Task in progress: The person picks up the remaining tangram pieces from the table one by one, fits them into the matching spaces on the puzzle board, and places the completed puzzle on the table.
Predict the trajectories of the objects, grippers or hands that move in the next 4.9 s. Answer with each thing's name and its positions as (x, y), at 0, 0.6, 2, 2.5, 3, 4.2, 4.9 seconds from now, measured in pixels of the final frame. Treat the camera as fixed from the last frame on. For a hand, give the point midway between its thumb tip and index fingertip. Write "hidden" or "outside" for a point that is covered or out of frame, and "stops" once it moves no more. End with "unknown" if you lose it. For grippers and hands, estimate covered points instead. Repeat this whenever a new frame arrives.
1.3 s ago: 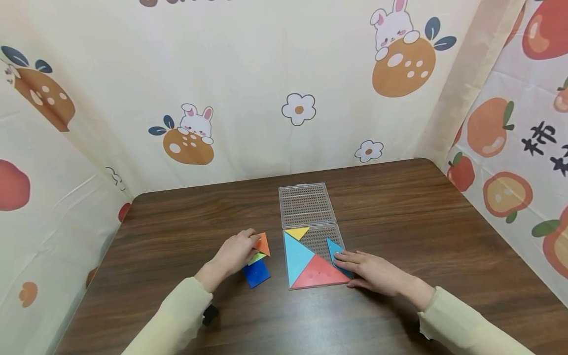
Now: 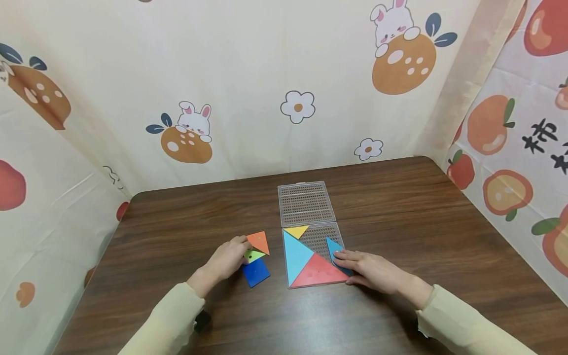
dark blue square tangram piece: (257, 272) (257, 272) (257, 272) (259, 271) (259, 272) (259, 268) (282, 249)
left hand: (249, 258) (249, 259) (255, 274) (256, 276) (255, 279) (254, 264) (279, 245)

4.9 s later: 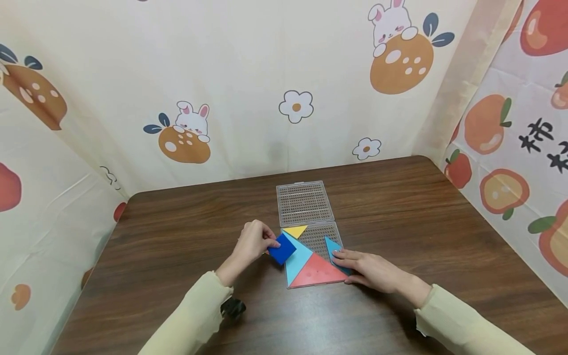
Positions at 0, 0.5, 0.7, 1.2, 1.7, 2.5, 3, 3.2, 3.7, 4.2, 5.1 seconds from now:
dark blue square tangram piece: (281, 248) (297, 236) (301, 233) (306, 231) (310, 234) (312, 238) stops
left hand: (278, 245) (293, 231) (298, 228) (303, 227) (306, 231) (305, 235) (306, 234) (310, 235) (320, 243) (317, 254) (308, 250)

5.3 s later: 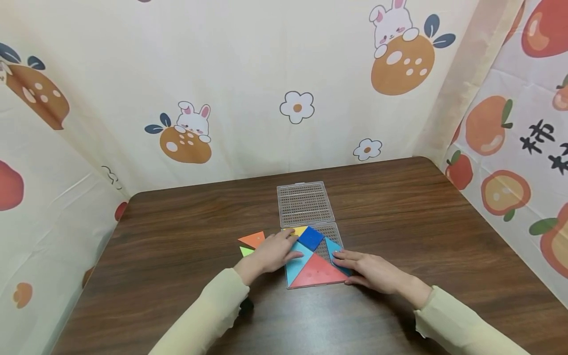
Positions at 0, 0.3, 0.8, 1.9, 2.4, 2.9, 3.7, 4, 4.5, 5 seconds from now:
small green triangle tangram piece: (247, 251) (247, 251) (247, 251) (247, 251) (255, 256) (254, 253) (259, 250) (266, 246) (282, 242) (301, 237)
left hand: (301, 248) (284, 247) (265, 254) (247, 264) (244, 265) (247, 259) (254, 252) (263, 248) (280, 243) (299, 239)

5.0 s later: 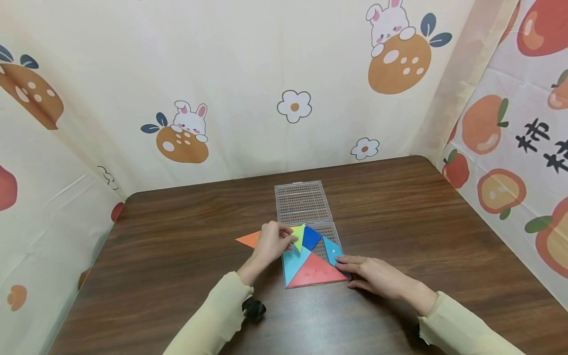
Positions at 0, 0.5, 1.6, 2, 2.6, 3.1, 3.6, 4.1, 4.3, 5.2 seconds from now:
small green triangle tangram piece: (298, 237) (310, 238) (321, 247) stops
left hand: (297, 238) (309, 240) (321, 247) (321, 249) (319, 251) (320, 248) (318, 248) (319, 252) (322, 254) (311, 253)

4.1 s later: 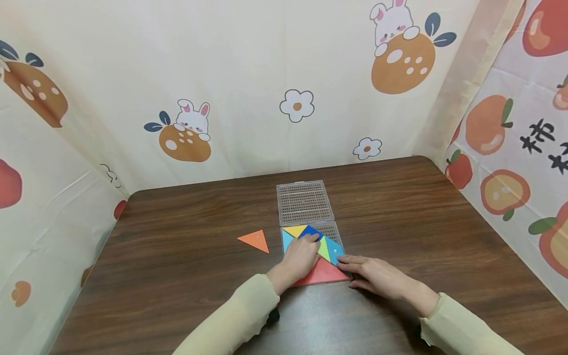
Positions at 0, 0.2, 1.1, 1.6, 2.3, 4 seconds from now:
left hand: (321, 252) (324, 254) (313, 252) (275, 246) (258, 246) (254, 246)

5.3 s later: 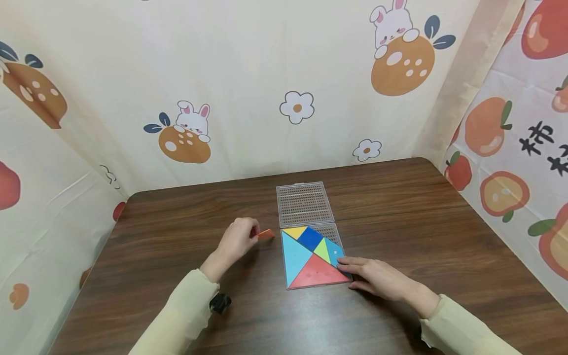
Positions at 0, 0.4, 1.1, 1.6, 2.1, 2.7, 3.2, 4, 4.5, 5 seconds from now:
orange triangle tangram piece: (264, 236) (270, 244) (271, 251) (272, 250) (274, 252) (270, 261) (270, 257) (287, 239) (301, 231) (315, 226)
left hand: (257, 238) (260, 252) (264, 257) (271, 255) (273, 256) (270, 258) (268, 257) (282, 238) (296, 230) (310, 226)

